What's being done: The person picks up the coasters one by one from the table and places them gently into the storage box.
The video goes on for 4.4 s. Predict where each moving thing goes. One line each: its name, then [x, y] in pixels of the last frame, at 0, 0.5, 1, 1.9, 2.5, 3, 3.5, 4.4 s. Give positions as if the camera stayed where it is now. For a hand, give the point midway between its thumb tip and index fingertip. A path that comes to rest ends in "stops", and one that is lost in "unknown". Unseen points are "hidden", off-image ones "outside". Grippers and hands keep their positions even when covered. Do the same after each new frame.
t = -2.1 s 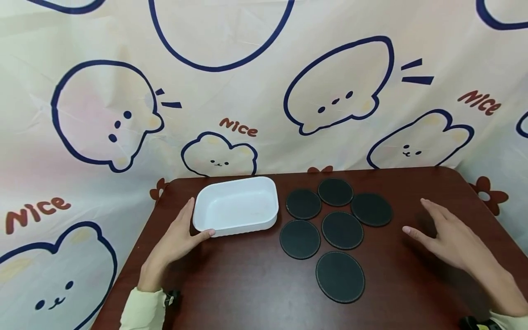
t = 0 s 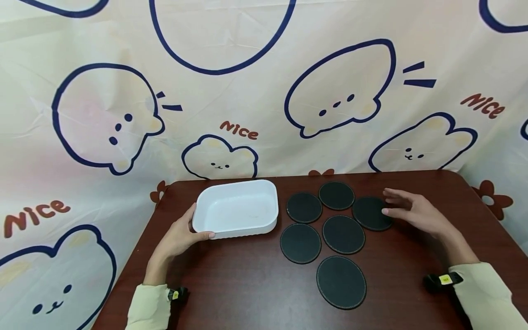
round black coaster: [373, 214] [374, 213] [375, 213] [382, 213] [380, 207] [371, 204] [351, 201] [321, 202]
right hand: [378, 200] [372, 207] [374, 205] [385, 202] [386, 198] [379, 196] [360, 193] [330, 192]

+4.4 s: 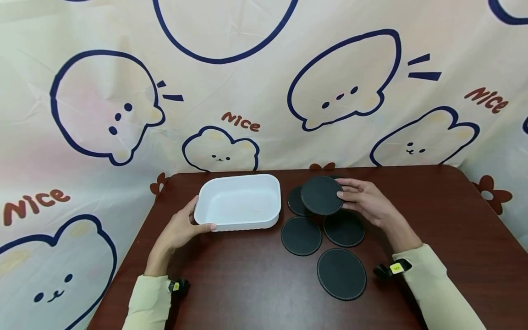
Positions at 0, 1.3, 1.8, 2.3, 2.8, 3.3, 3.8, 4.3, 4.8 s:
round black coaster: [323, 195] [283, 196] [270, 196] [258, 196] [251, 196] [248, 198] [254, 208] stops
right hand: [332, 186] [293, 186] [280, 187] [268, 187] [258, 187] [254, 189] [258, 185] [277, 184] [300, 185]

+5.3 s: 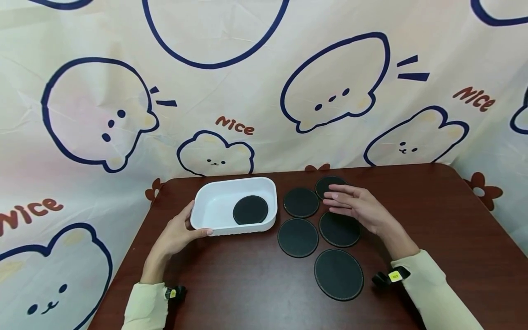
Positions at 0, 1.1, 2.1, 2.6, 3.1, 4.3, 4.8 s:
right hand: [326, 191] [353, 198] [338, 216] stops

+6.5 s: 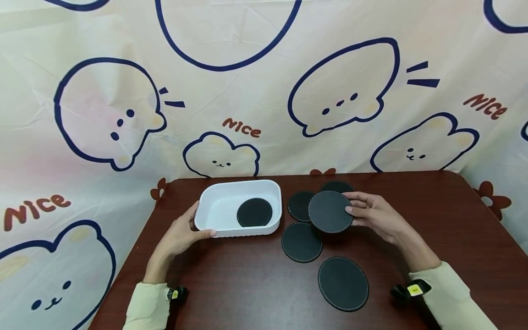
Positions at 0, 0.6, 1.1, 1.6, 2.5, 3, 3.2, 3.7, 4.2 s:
round black coaster: [331, 212] [318, 206] [309, 204] [290, 202] [273, 199] [261, 199] [258, 200] [253, 202] [252, 205]
right hand: [339, 201] [326, 196] [318, 194] [299, 192] [282, 190] [271, 190] [268, 190] [260, 191] [257, 193]

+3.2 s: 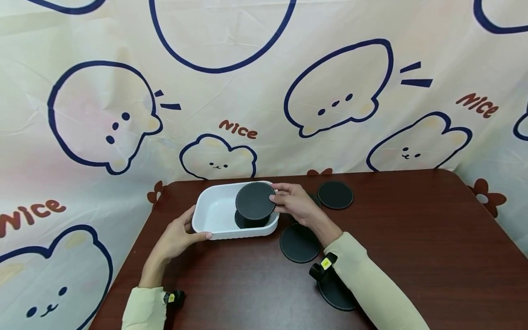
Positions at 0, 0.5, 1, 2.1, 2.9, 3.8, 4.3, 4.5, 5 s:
right hand: [265, 191] [258, 192] [254, 194] [289, 183] [335, 177] [334, 177] [330, 187] [334, 185] [340, 185]

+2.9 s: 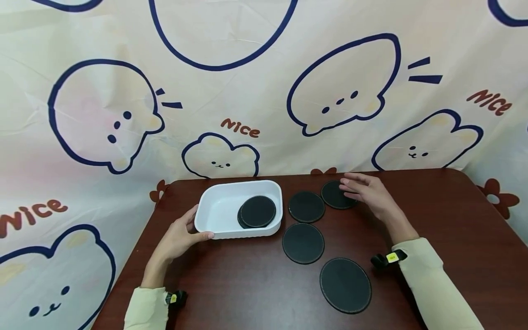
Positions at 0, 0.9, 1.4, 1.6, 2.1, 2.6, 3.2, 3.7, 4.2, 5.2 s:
round black coaster: [339, 194] [339, 194] [339, 197] [342, 197] [343, 199] [344, 200] [340, 196] [333, 195] [324, 194] [307, 198]
right hand: [339, 177] [339, 177] [334, 187] [339, 185] [344, 185] [346, 190] [344, 184] [337, 184] [330, 184] [316, 187]

